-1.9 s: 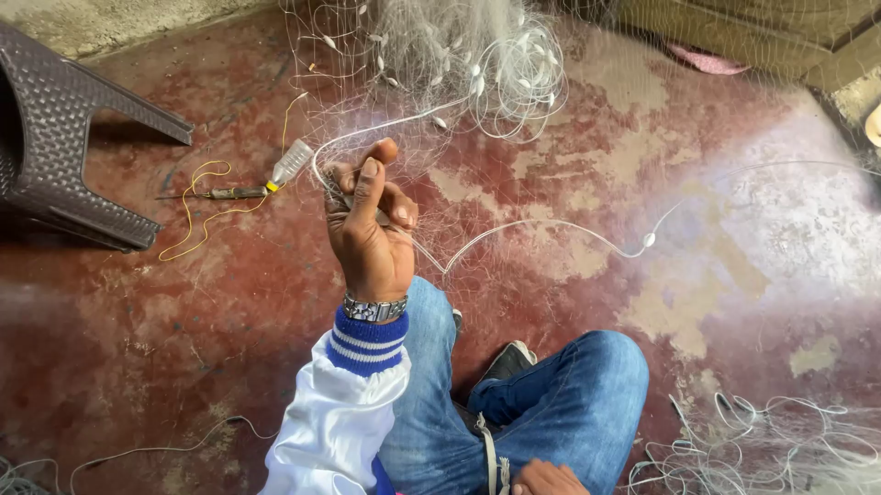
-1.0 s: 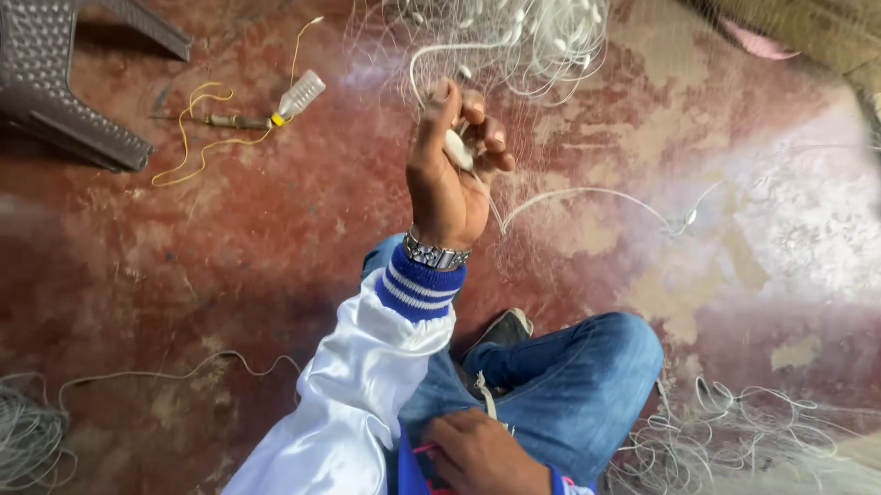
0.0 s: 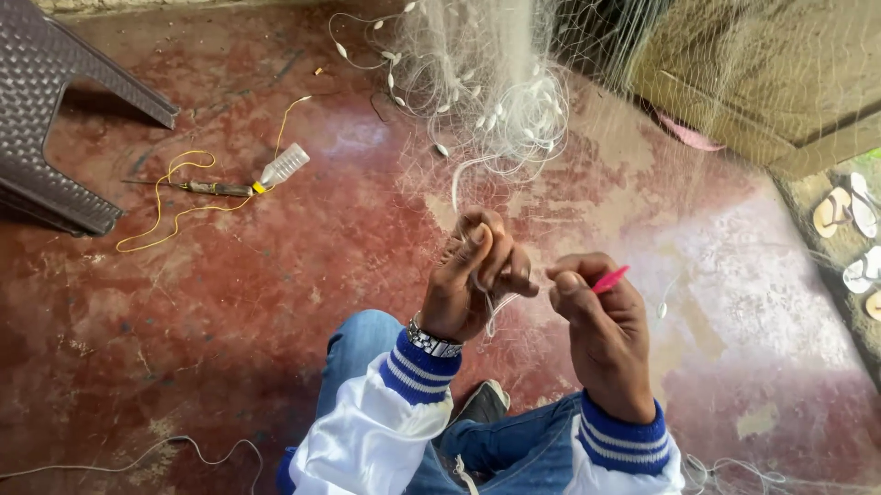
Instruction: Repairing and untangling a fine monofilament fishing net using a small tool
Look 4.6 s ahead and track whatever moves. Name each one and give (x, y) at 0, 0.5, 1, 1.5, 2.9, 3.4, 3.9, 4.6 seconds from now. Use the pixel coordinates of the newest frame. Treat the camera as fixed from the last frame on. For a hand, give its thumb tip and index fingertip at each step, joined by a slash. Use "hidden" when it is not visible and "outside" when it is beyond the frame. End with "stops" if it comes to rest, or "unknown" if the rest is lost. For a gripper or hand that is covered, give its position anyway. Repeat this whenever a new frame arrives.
pink netting needle: (608, 281) (625, 296) (591, 278) (541, 249) hidden hidden hidden (522, 305)
monofilament fishing net with white weighted cord: (482, 94) (464, 102) (450, 98) (452, 102) (455, 111) stops
left hand: (484, 231)/(499, 229) (467, 218)/(513, 217) (499, 239)/(473, 248) (511, 252)/(484, 251) (497, 244)/(463, 243) (487, 236)/(457, 237) (492, 240)/(461, 240) (481, 236)/(452, 237)
right hand: (567, 281)/(555, 274) (587, 292)/(577, 291) (559, 281)/(564, 264) (556, 281)/(565, 265) outside/(858, 382) unknown

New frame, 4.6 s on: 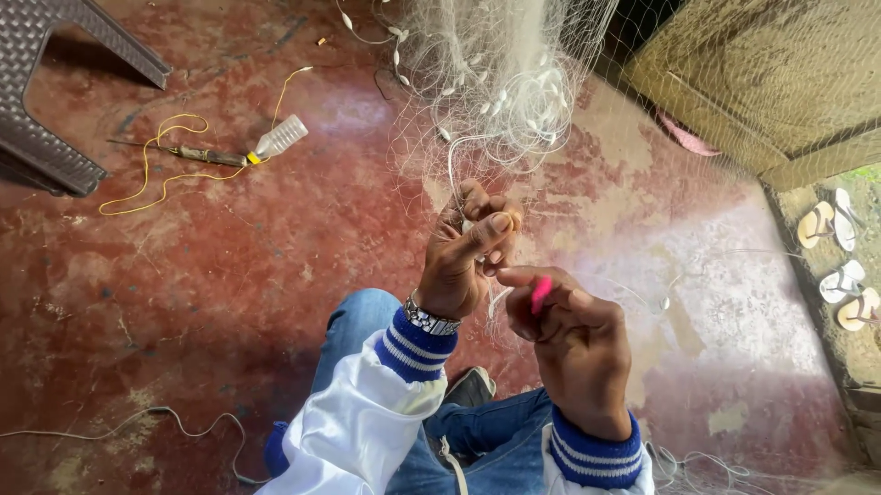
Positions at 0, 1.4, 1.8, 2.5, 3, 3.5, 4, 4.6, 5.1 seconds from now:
pink netting needle: (541, 293) (616, 254) (611, 258) (581, 228) (533, 226) (548, 279) (533, 242) (595, 263) (728, 391)
monofilament fishing net with white weighted cord: (496, 85) (491, 74) (494, 68) (489, 67) (489, 68) (491, 66) (488, 70) (487, 75) (499, 75)
left hand: (505, 219)/(472, 218) (488, 208)/(466, 215) (498, 222)/(476, 224) (499, 221)/(472, 225) (503, 223)/(470, 223) (508, 228)/(477, 227) (506, 221)/(473, 224) (514, 225)/(479, 226) (517, 224)/(481, 225)
right hand: (580, 300)/(514, 281) (566, 234)/(564, 231) (564, 237)/(561, 228) (573, 243)/(579, 221) (540, 230)/(541, 213) (541, 289)/(551, 265) (540, 256)/(528, 245) (592, 277)/(657, 243) (761, 419)/(736, 381)

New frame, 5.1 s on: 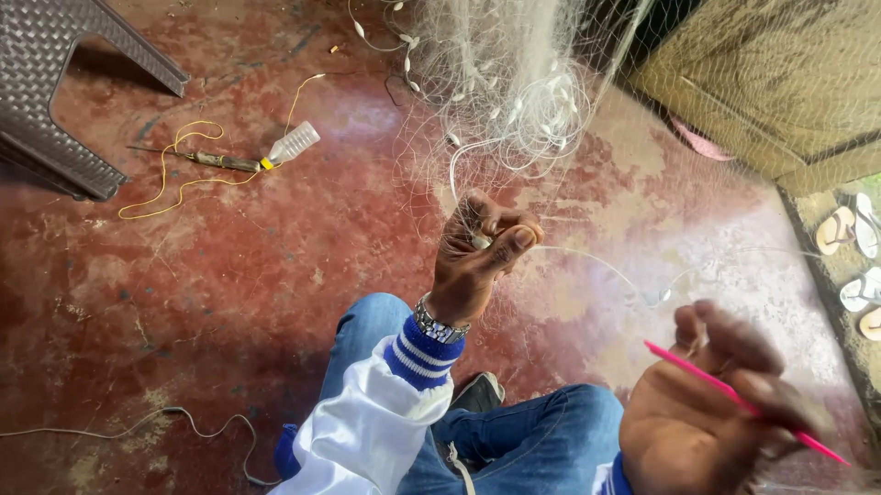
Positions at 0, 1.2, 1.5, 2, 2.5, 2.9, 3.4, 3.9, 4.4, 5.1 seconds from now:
pink netting needle: (743, 401) (619, 381) (635, 360) (539, 292) (605, 290) (620, 278) (619, 276) (618, 250) (612, 247) (543, 240)
monofilament fishing net with white weighted cord: (507, 85) (505, 71) (509, 82) (493, 85) (493, 83) (494, 87) (489, 87) (488, 83) stops
left hand: (526, 232)/(490, 233) (502, 224)/(468, 231) (511, 228)/(476, 231) (509, 223)/(471, 227) (492, 208)/(482, 218) (495, 222)/(480, 221) (507, 230)/(484, 227) (513, 234)/(489, 228) (515, 237)/(488, 229) (509, 228)/(478, 227)
right hand: (777, 431)/(752, 392) (588, 376)/(593, 356) (597, 348)/(608, 323) (494, 292)/(512, 261) (558, 277)/(554, 277) (574, 264)/(568, 265) (577, 245)/(581, 246) (573, 224)/(572, 233) (569, 220)/(573, 223) (559, 245)/(556, 230)

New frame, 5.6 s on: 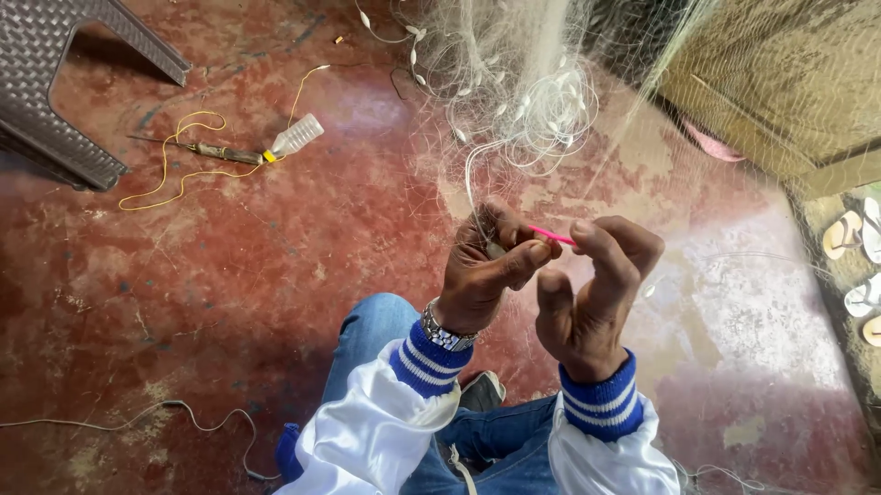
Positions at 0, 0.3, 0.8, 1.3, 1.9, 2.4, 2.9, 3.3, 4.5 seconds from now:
pink netting needle: (553, 237) (585, 311) (573, 254) (718, 350) (578, 285) (735, 382) (573, 287) (698, 330) outside
monofilament fishing net with white weighted cord: (512, 83) (515, 80) (513, 81) (520, 84) (532, 85) (532, 87) (536, 90) (528, 90) (552, 91)
left hand: (544, 248)/(510, 241) (540, 244)/(508, 238) (539, 242)/(506, 239) (543, 243)/(514, 240) (550, 247)/(517, 243) (546, 243)/(513, 242) (548, 244)/(515, 243) (549, 244)/(516, 244) (569, 262)/(528, 260)
right hand: (549, 270)/(578, 226) (572, 329)/(592, 309) (577, 267)/(594, 241) (721, 359)/(718, 321) (568, 295)/(604, 237) (736, 389)/(763, 336) (572, 303)/(606, 245) (710, 337)/(718, 292) (512, 493)/(505, 470)

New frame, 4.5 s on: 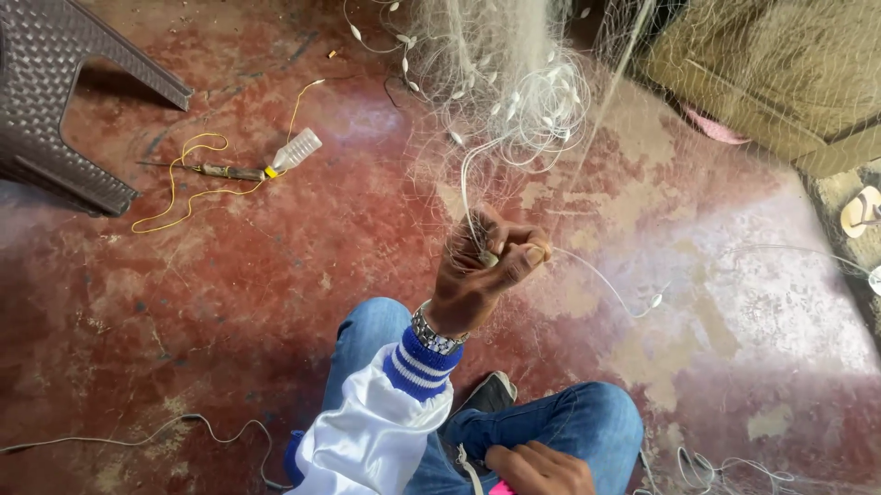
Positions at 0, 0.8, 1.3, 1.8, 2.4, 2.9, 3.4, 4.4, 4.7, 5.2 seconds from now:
pink netting needle: (501, 488) hidden hidden (692, 208) (509, 229) (506, 265) (494, 282) (689, 388) (583, 445) (477, 391)
monofilament fishing net with white weighted cord: (504, 85) (490, 75) (466, 76) (456, 74) (455, 73) (457, 77) (459, 75) (480, 74) (493, 80) (485, 77)
left hand: (536, 252)/(496, 252) (532, 238)/(480, 236) (529, 236)/(486, 232) (488, 214)/(468, 214) (504, 219)/(494, 224) (506, 220)/(481, 221) (505, 219)/(484, 217) (483, 209)/(465, 213) (482, 210)/(468, 220) (500, 223)/(471, 223)
right hand: (493, 484)/(492, 463) (715, 479)/(716, 479) (566, 471)/outside (696, 239)/(714, 197) (510, 245)/(524, 211) (528, 270)/(513, 256) (507, 287)/(517, 264) (661, 388)/(668, 345) (568, 439)/(554, 419) (486, 394)/(470, 377)

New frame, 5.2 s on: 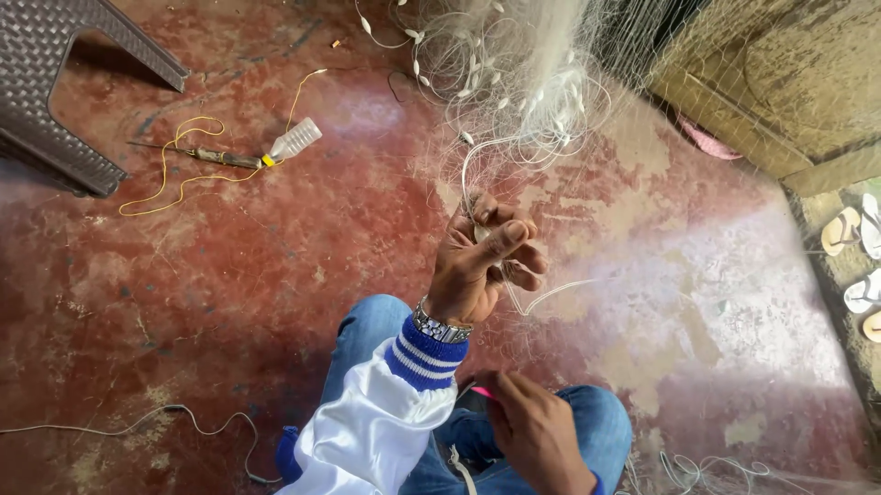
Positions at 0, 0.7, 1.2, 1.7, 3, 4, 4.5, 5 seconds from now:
pink netting needle: (483, 392) (568, 220) (464, 316) (551, 293) (655, 421) (707, 365) (599, 220) (829, 369)
left hand: (520, 227)/(489, 225) (517, 230)/(489, 223) (518, 233)/(491, 232) (498, 222)/(479, 223) (497, 220)/(490, 206) (563, 271)/(541, 244) (514, 212)/(511, 210) (517, 206)/(497, 207)
right hand: (491, 396)/(476, 378) (578, 222)/(584, 210) (456, 336)/(443, 326) (549, 314)/(537, 301) (616, 412)/(594, 397) (633, 349)/(633, 312) (598, 226)/(605, 206) (811, 360)/(775, 360)

